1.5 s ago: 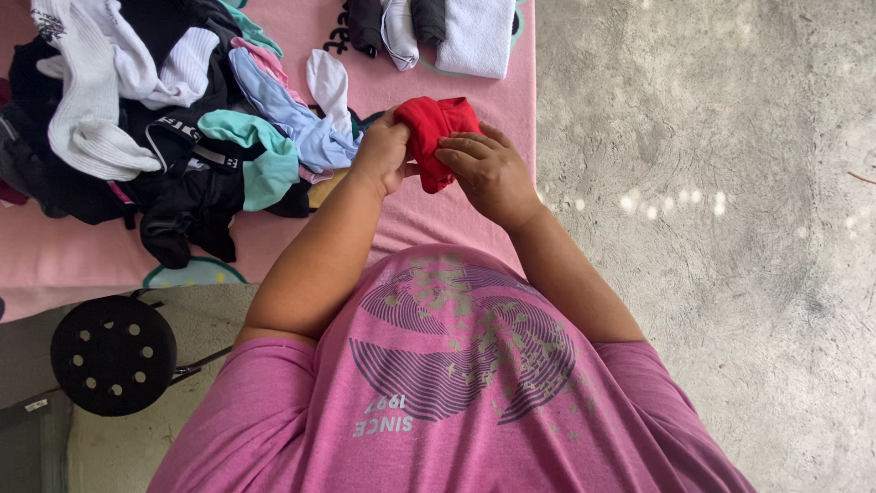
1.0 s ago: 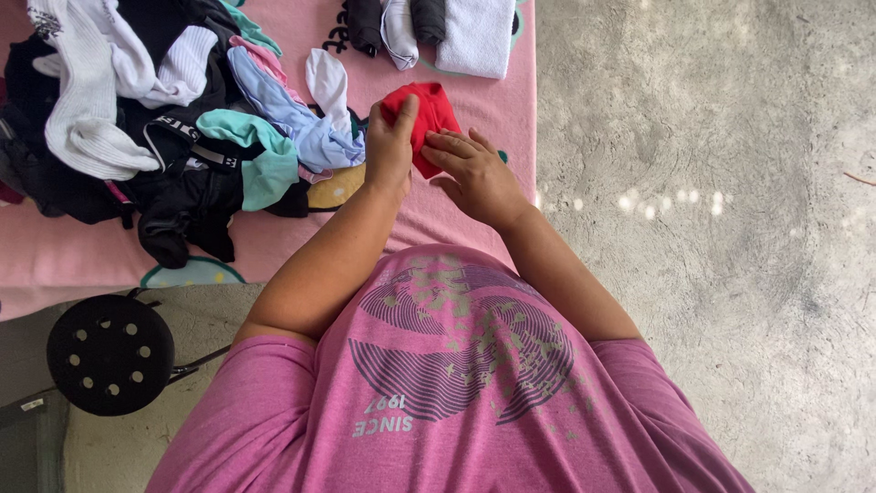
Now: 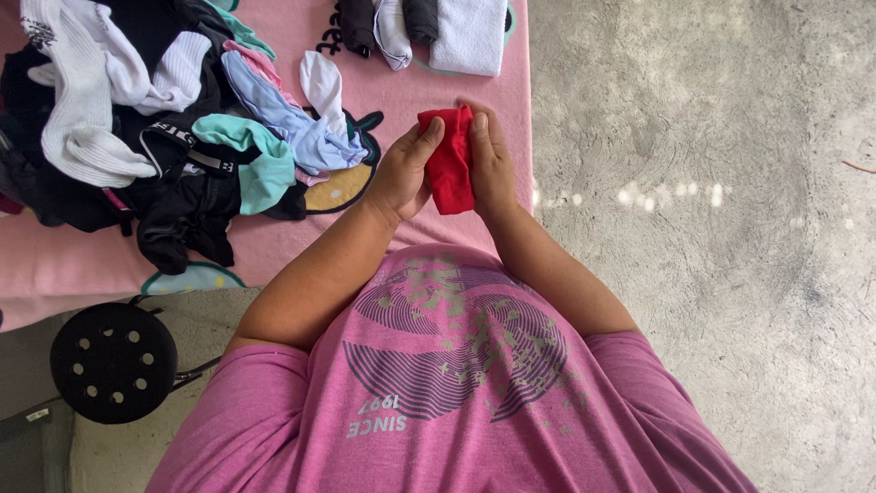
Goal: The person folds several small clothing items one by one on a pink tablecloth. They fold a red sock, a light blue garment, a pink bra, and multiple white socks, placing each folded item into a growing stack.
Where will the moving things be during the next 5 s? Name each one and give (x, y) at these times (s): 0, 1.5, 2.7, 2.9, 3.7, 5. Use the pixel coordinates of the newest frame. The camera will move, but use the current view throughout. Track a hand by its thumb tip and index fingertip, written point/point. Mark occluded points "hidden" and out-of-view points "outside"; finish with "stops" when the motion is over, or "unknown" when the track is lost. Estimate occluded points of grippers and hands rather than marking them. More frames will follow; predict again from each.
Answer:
red garment: (449, 159) (428, 137) (449, 132) (446, 138) (434, 174) (452, 136)
left hand: (435, 124)/(455, 118) (391, 104)/(423, 103) (436, 145)/(443, 121) (429, 131)/(450, 110) (414, 134)/(419, 136) (435, 141)/(455, 107)
right hand: (482, 122)/(460, 108) (436, 160)/(434, 134) (465, 126)/(449, 118) (460, 120)/(453, 126) (474, 161)/(443, 167) (472, 131)/(474, 95)

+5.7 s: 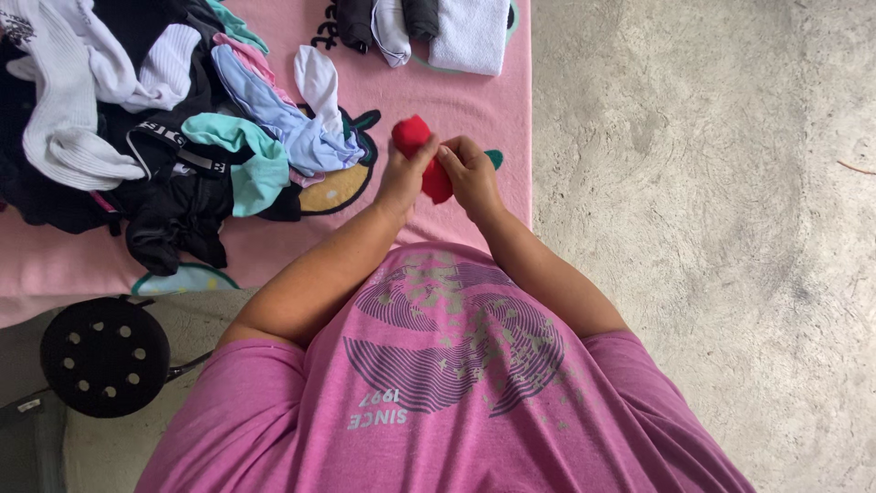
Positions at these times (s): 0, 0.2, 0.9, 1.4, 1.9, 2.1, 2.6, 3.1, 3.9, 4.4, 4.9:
red garment: (423, 157) (409, 138) (388, 27) stops
light blue garment with navy trim: (283, 119) (283, 119) (283, 119) (275, 119) (418, 121) (443, 128) (459, 138) (381, 134) (447, 156) (493, 142) (451, 161)
left hand: (428, 140)/(412, 131) (423, 121)/(396, 112) (328, 98)/(316, 87) (358, 163)/(351, 135) (448, 149)/(439, 103) (412, 150)/(393, 114) (360, 162)/(358, 129) (422, 182)/(425, 179) (449, 156)/(444, 138) (343, 168)/(331, 153) (313, 120)/(315, 119)
right hand: (441, 147)/(439, 152) (459, 155)/(458, 151) (468, 153)/(463, 151) (448, 158)/(444, 157) (453, 106)/(456, 102) (541, 79)/(538, 73) (599, 80)/(599, 78) (477, 177)/(475, 174) (481, 129)/(485, 125) (679, 86)/(680, 86) (591, 110)/(599, 108)

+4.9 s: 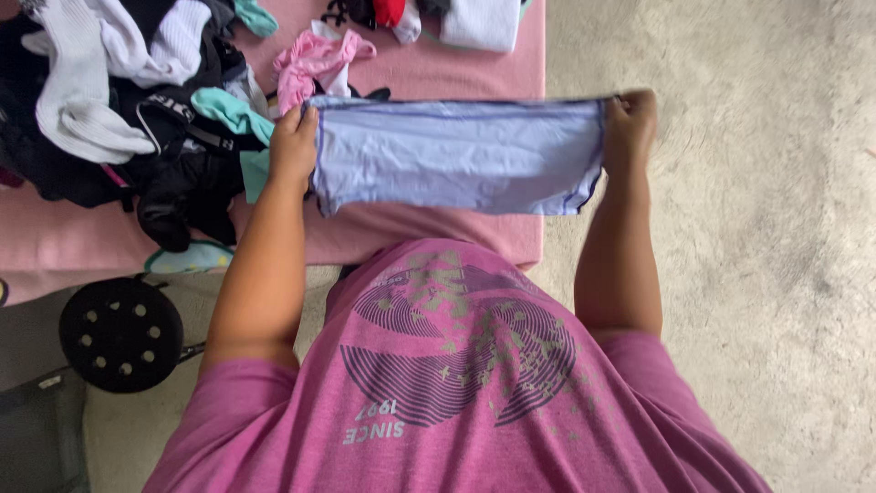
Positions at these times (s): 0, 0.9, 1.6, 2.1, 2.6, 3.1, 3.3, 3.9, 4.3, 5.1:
light blue garment with navy trim: (458, 153) (432, 136) (444, 166) (445, 170) (454, 190) (462, 193) (465, 193) (480, 153) (470, 99) (415, 108)
left hand: (313, 109)/(316, 107) (312, 157)/(310, 163) (424, 177)/(426, 171) (359, 176)/(332, 151) (441, 174)/(445, 162) (446, 154)/(441, 138) (442, 161)/(442, 147) (502, 94)/(496, 91) (442, 28)/(435, 26) (318, 46)/(313, 51)
right hand: (611, 97)/(620, 94) (562, 165)/(565, 171) (491, 161)/(491, 136) (548, 144)/(569, 130) (547, 129)/(556, 132) (555, 127)/(564, 131) (566, 129)/(577, 132) (505, 220)/(492, 216) (547, 109)/(532, 100) (534, 69)/(511, 81)

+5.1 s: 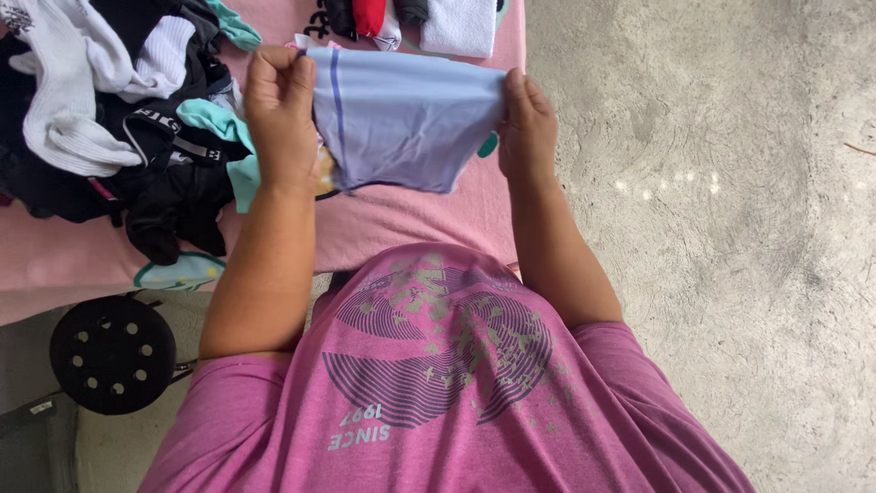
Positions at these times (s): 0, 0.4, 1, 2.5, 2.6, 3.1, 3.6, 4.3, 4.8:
light blue garment with navy trim: (404, 116) (447, 74) (438, 170) (445, 168) (446, 168) (451, 161) (450, 167) (469, 104) (442, 185)
left hand: (309, 61)/(304, 66) (370, 37)/(356, 18) (383, 233)/(380, 204) (400, 151)/(382, 116) (417, 160)/(418, 135) (418, 154)/(413, 121) (411, 134)/(403, 114) (401, 126)/(405, 96) (391, 238)/(401, 231)
right hand: (516, 75)/(496, 87) (540, 34)/(560, 12) (489, 221)/(497, 212) (497, 132)/(505, 110) (482, 139)/(487, 118) (485, 126)/(496, 101) (491, 122)/(506, 115) (547, 93)/(553, 67) (502, 234)/(493, 230)

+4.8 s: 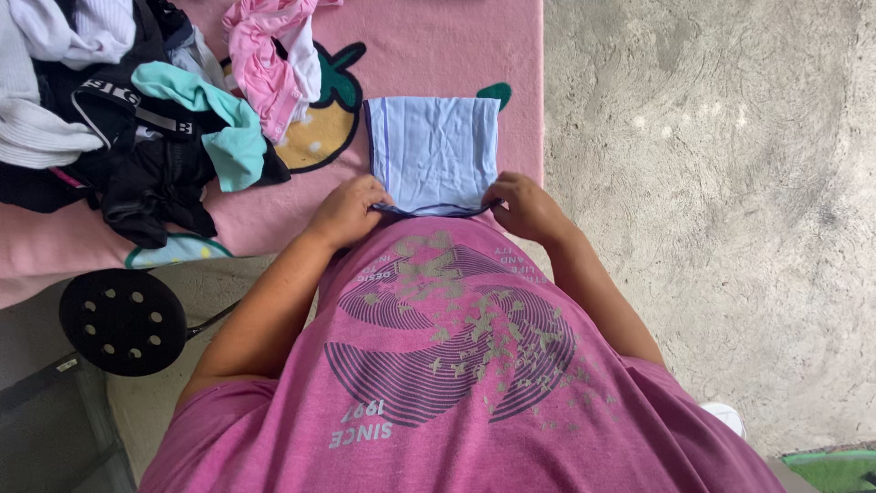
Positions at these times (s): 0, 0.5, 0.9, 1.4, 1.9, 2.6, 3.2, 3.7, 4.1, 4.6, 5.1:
light blue garment with navy trim: (433, 155) (438, 142) (439, 148) (437, 149) (438, 143) (442, 173) (448, 176) (437, 181) (450, 154) outside outside
left hand: (378, 214)/(388, 206) (390, 116)/(382, 115) (389, 128)/(374, 113) (434, 167)/(428, 127) (396, 134)/(388, 109) (394, 211)/(390, 195) (427, 182)/(421, 141) (396, 179)/(372, 156) (398, 121)/(388, 100) (364, 136)/(358, 132) (356, 132)/(351, 129)
right hand: (499, 208)/(488, 204) (490, 111)/(493, 111) (488, 116)/(500, 107) (446, 162)/(459, 116) (484, 131)/(485, 112) (486, 212)/(484, 199) (457, 179)/(487, 132) (464, 163)/(476, 122) (469, 149)/(464, 136) outside outside

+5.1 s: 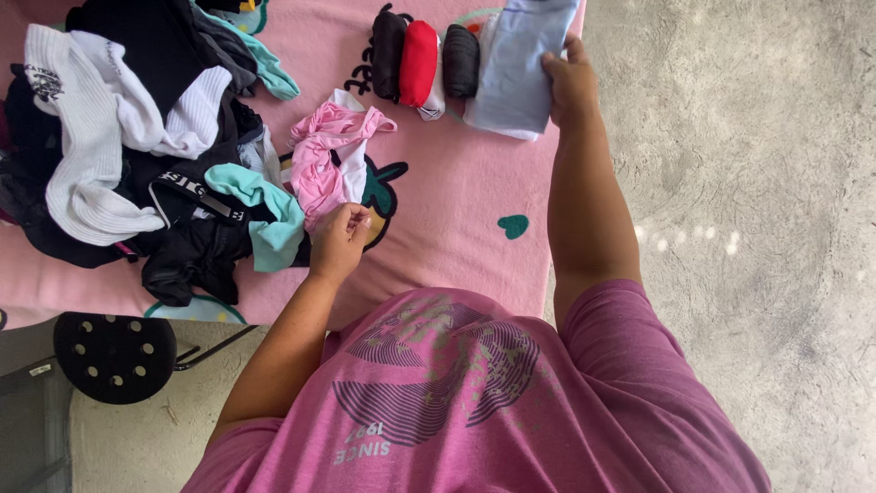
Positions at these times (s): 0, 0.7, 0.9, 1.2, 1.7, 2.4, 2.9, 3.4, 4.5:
light blue garment with navy trim: (523, 66) (470, 154) stops
pink underwear: (326, 156) (316, 160) (308, 168) (399, 290) (420, 248) (427, 251) (419, 231) (423, 236) (413, 208)
white sock with red-striped cuff: (355, 167) (355, 167) (330, 201) (304, 186) (312, 176) (273, 285) stops
left hand: (368, 218)/(364, 214) (303, 211)/(292, 200) (305, 192)/(302, 187) (373, 252)/(380, 229) (344, 217)/(333, 191) (363, 252)/(360, 243) (325, 218)/(319, 219) (413, 244)/(414, 241) (341, 254)/(320, 201)
right hand: (544, 53)/(550, 33) (503, 160)/(503, 152) (450, 192)/(451, 178) (443, 217)/(427, 202) (482, 234)/(488, 219) (496, 193)/(497, 188) (544, 169)/(540, 160) (465, 187)/(451, 187) (529, 214)/(534, 179)

